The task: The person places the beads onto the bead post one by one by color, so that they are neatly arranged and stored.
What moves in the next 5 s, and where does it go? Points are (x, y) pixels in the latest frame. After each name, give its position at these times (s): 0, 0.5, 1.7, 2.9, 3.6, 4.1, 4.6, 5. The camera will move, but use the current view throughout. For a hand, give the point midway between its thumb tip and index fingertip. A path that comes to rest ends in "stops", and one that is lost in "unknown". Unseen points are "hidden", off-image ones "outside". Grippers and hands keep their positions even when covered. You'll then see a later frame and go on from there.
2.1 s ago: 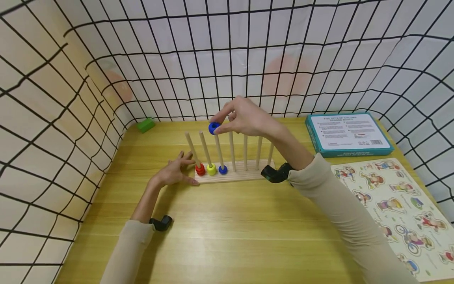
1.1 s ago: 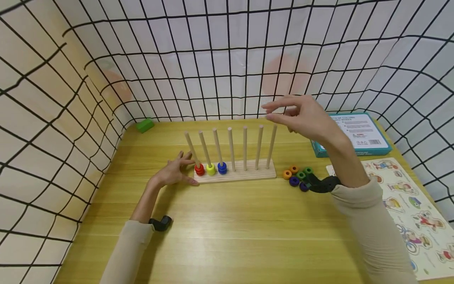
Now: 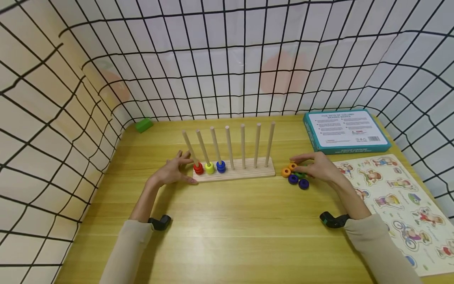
orange ring bead: (292, 166) (292, 166) (256, 111) (227, 127) (233, 168) stops
right hand: (295, 164) (294, 166) (260, 111) (227, 128) (250, 114) (293, 134) (290, 167) (287, 171)

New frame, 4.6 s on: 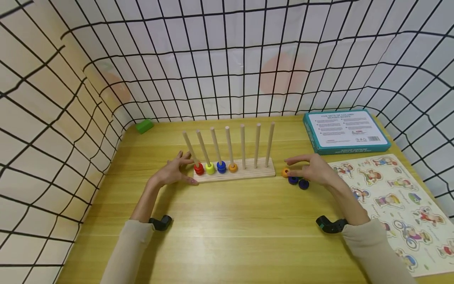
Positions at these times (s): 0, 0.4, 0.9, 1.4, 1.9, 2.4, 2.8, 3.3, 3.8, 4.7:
orange ring bead: (286, 173) (286, 172) (286, 172) (295, 145) (268, 110) (229, 122) (227, 127) (230, 147) (233, 165) (233, 165)
right hand: (289, 167) (287, 172) (287, 171) (297, 143) (269, 110) (229, 122) (228, 127) (229, 128) (263, 115) (310, 161)

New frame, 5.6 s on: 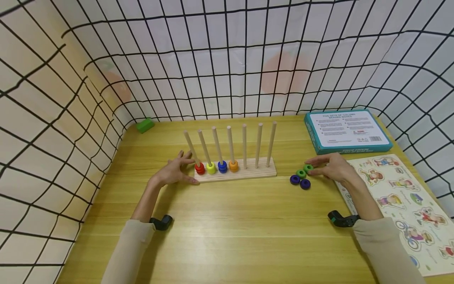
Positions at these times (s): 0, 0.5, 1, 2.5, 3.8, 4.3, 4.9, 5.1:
green ring bead: (308, 168) (306, 163) (293, 130) (244, 125) (245, 167) stops
right hand: (309, 167) (308, 160) (297, 128) (244, 126) (308, 165) (303, 171) stops

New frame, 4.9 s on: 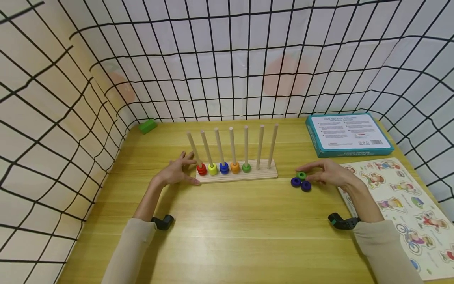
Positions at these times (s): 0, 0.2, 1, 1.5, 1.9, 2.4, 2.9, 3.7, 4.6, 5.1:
green ring bead: (302, 176) (300, 175) (298, 158) (277, 120) (247, 121) (246, 127) (246, 133) (246, 165) stops
right hand: (304, 174) (303, 174) (300, 157) (280, 120) (248, 123) (247, 127) (247, 128) (307, 156) (304, 187) (305, 181)

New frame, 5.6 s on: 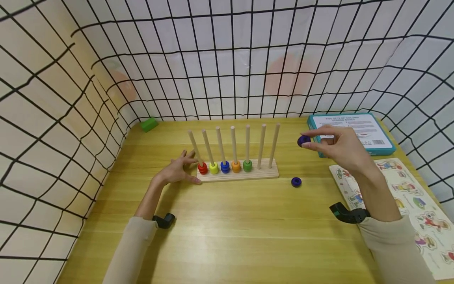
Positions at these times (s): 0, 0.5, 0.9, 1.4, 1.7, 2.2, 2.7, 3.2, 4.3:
purple ring bead: (304, 141) (269, 119) (264, 124) (259, 166) stops
purple ring bead: (297, 182) (297, 182) (297, 182) (297, 182) (297, 182) (297, 182) (297, 182) (296, 183) (292, 133)
right hand: (305, 140) (270, 118) (265, 124) (267, 124) (285, 119) (302, 160) (298, 179) (294, 183) (293, 134)

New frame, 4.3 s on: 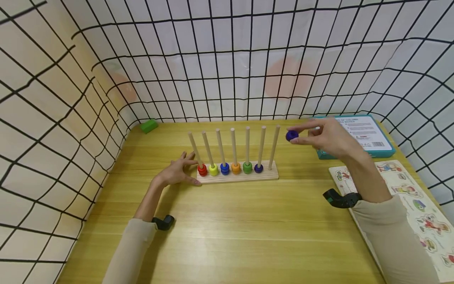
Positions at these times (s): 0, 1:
purple ring bead: (292, 136) (263, 127)
right hand: (293, 136) (263, 129)

